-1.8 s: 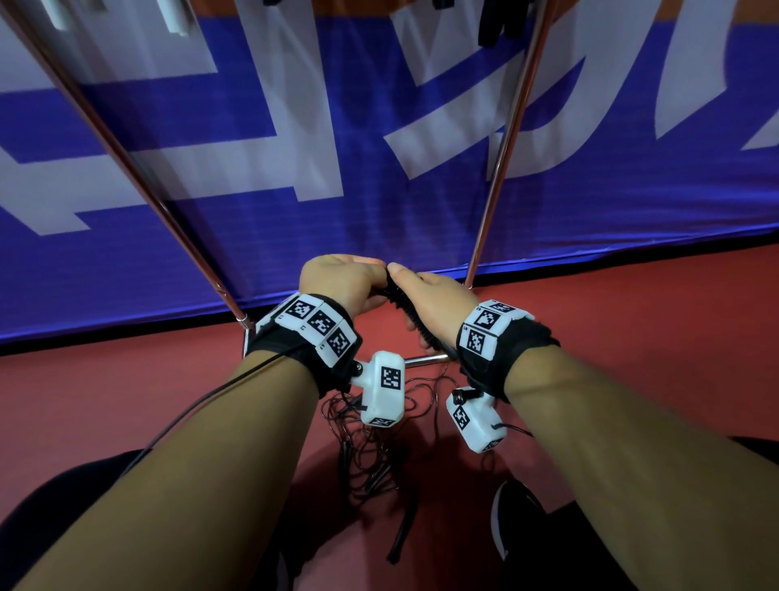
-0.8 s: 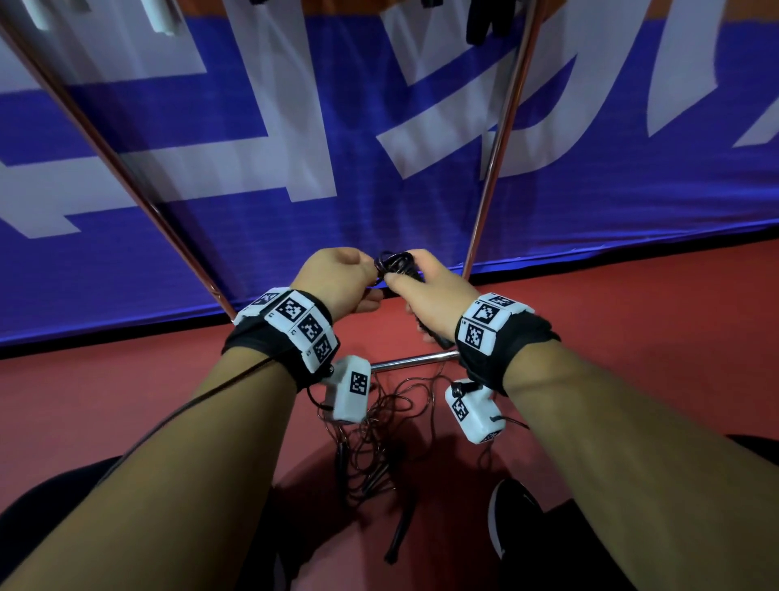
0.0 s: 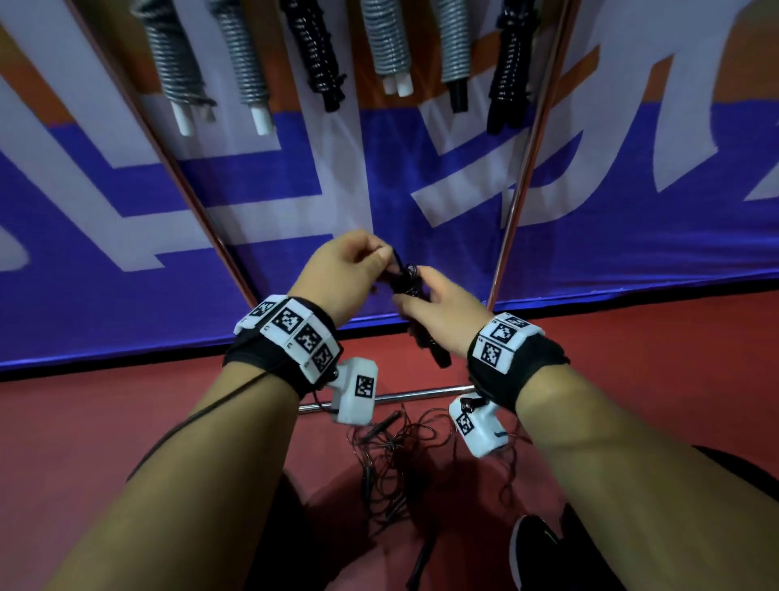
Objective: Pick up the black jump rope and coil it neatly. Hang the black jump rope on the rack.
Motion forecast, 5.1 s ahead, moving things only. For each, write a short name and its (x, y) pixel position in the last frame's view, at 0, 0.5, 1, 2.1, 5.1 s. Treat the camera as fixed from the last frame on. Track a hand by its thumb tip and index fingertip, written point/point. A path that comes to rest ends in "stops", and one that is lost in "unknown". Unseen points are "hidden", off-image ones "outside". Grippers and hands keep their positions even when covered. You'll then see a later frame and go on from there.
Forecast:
black jump rope: (416, 311) (392, 194) (138, 58) outside hidden
black jump rope: (399, 469) (399, 469) hidden hidden (426, 447)
left hand: (383, 251)/(389, 263) (330, 94)/(343, 113) outside outside (380, 443)/(371, 440)
right hand: (391, 298)/(393, 280) (352, 176)/(354, 144) outside outside (472, 478)/(476, 480)

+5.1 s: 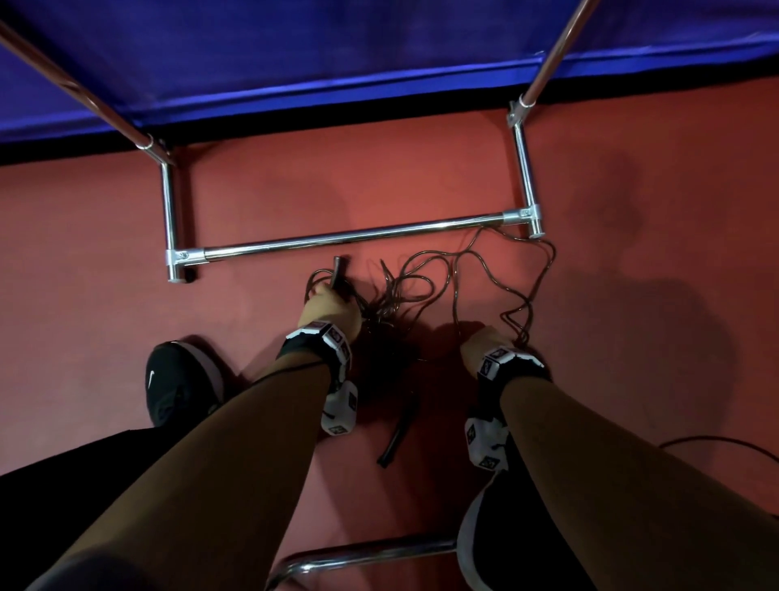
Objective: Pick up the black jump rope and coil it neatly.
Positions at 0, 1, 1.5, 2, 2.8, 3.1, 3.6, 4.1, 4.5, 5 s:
black jump rope: (408, 299) (413, 286) (402, 277) (396, 276) (359, 274) (322, 219) hidden (146, 258) (275, 80) (492, 130)
left hand: (342, 301)/(330, 296) (352, 219)/(337, 221) (310, 208)/(329, 215) (325, 193)/(348, 202) (308, 113)/(329, 141) outside unknown
right hand: (469, 344)/(472, 341) (478, 329)/(482, 331) (420, 385)/(429, 376) (415, 419)/(419, 405) (406, 271)/(393, 278) (445, 10)/(413, 93) unknown

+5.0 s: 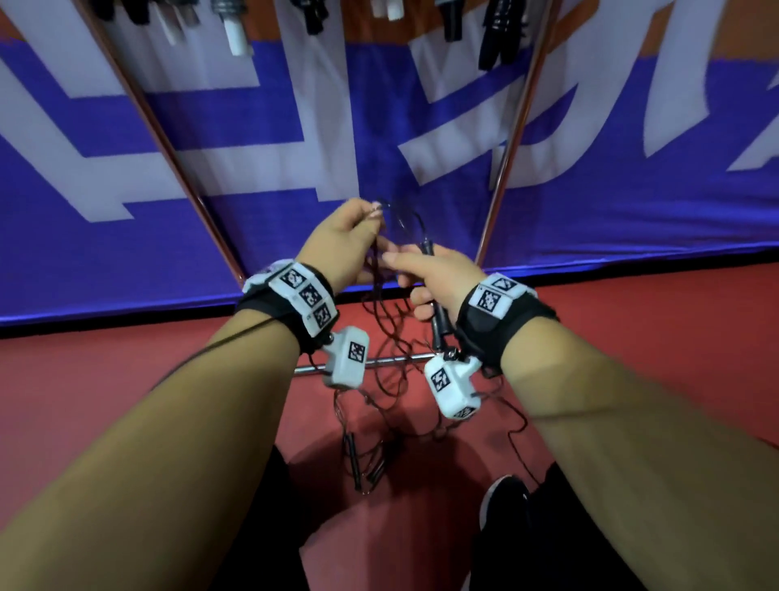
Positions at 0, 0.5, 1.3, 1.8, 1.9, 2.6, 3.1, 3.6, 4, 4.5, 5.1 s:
black jump rope: (408, 286) (392, 268) (415, 273) (404, 279) (409, 273) (395, 270) (393, 296) (400, 294) (400, 290) (394, 270) (405, 252)
left hand: (380, 216)/(383, 230) (385, 210)/(377, 235) (387, 304)/(381, 288) (326, 272)/(318, 281) (328, 274)/(309, 283) (390, 274)/(397, 240) (384, 258)/(380, 279) (405, 312)/(413, 277) (404, 286)/(403, 282) (369, 248)/(380, 252) (398, 294)/(395, 295)
right hand: (389, 261)/(392, 254) (362, 281)/(377, 283) (407, 213)/(398, 236) (481, 214)/(465, 235) (491, 214)/(473, 234) (380, 252)/(394, 270) (412, 302)/(414, 310) (410, 299)/(410, 308) (411, 302)/(419, 309) (400, 270)/(408, 281) (422, 233)/(427, 250)

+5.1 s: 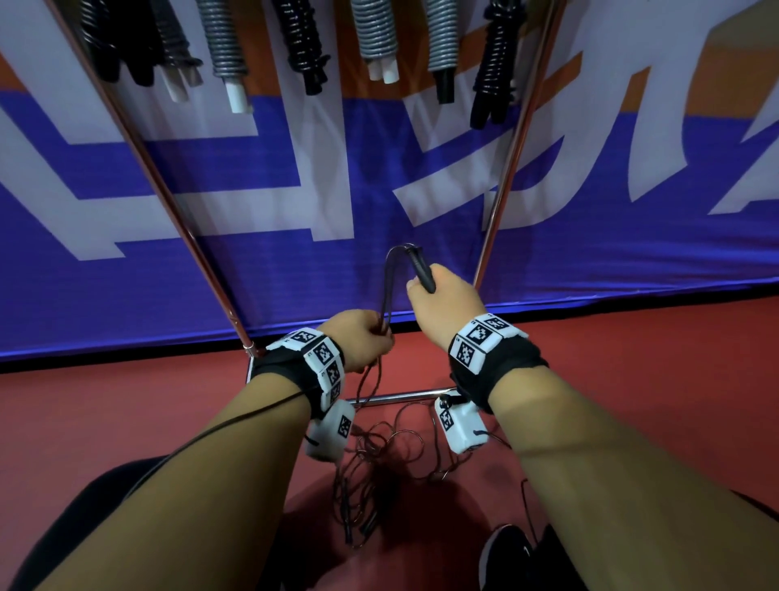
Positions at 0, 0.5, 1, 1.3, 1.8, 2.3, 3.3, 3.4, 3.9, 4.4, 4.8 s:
black jump rope: (399, 299) (389, 301) (389, 301) (391, 300) (397, 287) (400, 287) (435, 286) (436, 287) (430, 284) (434, 289) (402, 299)
left hand: (393, 340)/(390, 341) (367, 287)/(384, 286) (364, 280)/(383, 286) (374, 285)/(388, 291) (385, 275)/(396, 256) (381, 259)/(383, 242) (431, 298)/(417, 313) (434, 301)/(412, 311) (411, 313)/(404, 308) (423, 314)/(421, 308) (408, 268)/(383, 256)
right hand: (417, 280)/(422, 297) (398, 312)/(402, 318) (382, 323)/(394, 309) (384, 336)/(401, 307) (398, 302)/(390, 290) (381, 301)/(387, 297) (420, 246)/(425, 261) (422, 245)/(426, 260) (424, 263)/(424, 267) (428, 273)/(433, 277) (398, 315)/(403, 299)

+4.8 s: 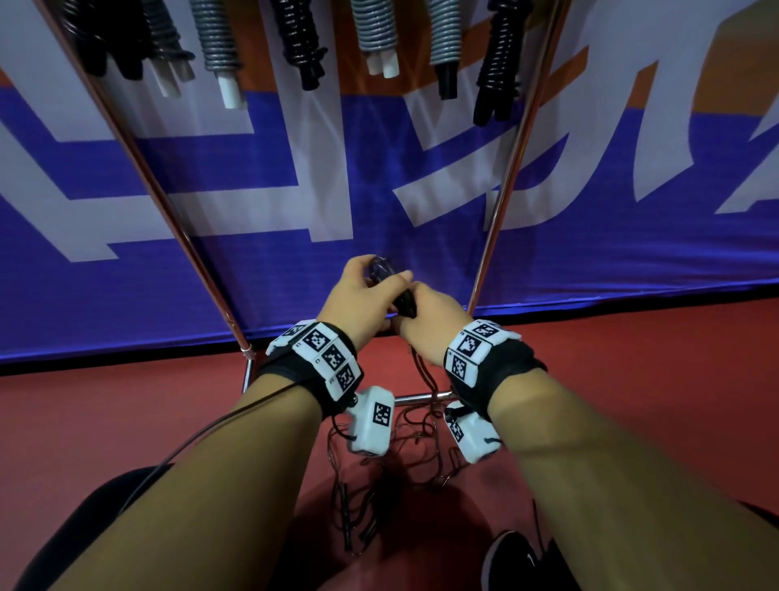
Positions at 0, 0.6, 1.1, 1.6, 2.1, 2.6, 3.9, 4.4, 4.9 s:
black jump rope: (403, 302) (401, 296) (398, 299) (394, 285) (421, 270) (425, 274) (393, 311) (398, 310) (392, 306)
left hand: (409, 270)/(383, 257) (380, 269)/(388, 242) (389, 253)/(379, 262) (347, 226)/(359, 249) (413, 328)/(433, 343) (421, 324)/(409, 331) (396, 266)/(390, 274) (380, 285)/(384, 263) (374, 273)/(377, 259)
right hand: (398, 319)/(403, 302) (367, 309)/(382, 311) (375, 318)/(380, 316) (367, 290)/(382, 297) (390, 261)/(412, 270) (400, 270)/(413, 276) (384, 334)/(398, 319) (366, 339)/(386, 331) (379, 331)/(382, 324)

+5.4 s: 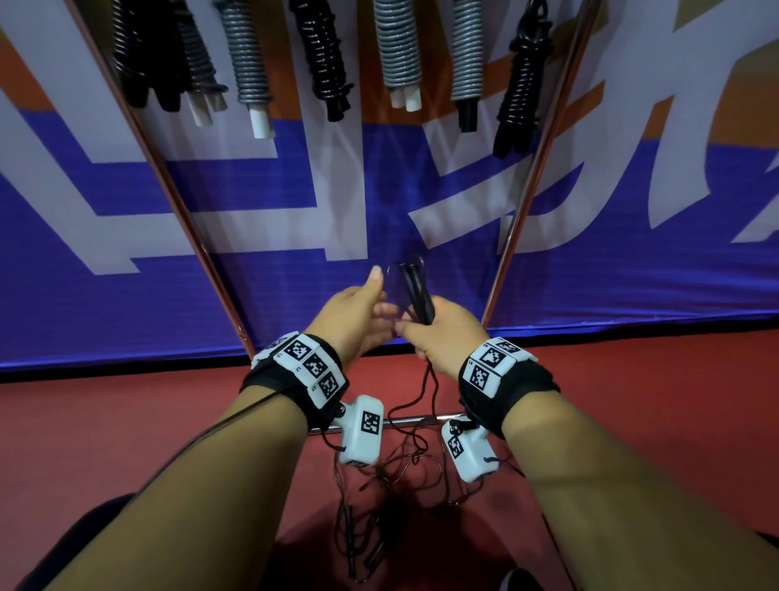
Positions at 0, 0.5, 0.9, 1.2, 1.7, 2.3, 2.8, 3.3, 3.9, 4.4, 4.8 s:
black jump rope: (421, 311) (436, 305) (446, 300) (460, 299) (404, 314) (398, 345) (402, 347) (409, 371) (431, 327) (442, 313) (441, 303)
left hand: (387, 284)/(396, 305) (436, 368)/(441, 354) (449, 375)/(444, 390) (420, 395)/(413, 398) (363, 280)/(390, 300) (391, 336)/(397, 332) (395, 340)/(398, 333) (402, 361)/(416, 350) (392, 355)/(391, 344) (426, 289)/(425, 324) (416, 297)/(421, 317)
right hand: (401, 322)/(408, 322) (411, 302)/(418, 306) (434, 283)/(436, 290) (444, 273)/(445, 275) (403, 326)/(395, 314) (394, 368)/(405, 384) (398, 390)/(405, 377) (426, 398)/(438, 415) (450, 337)/(444, 351) (445, 308)/(439, 312) (430, 308)/(431, 315)

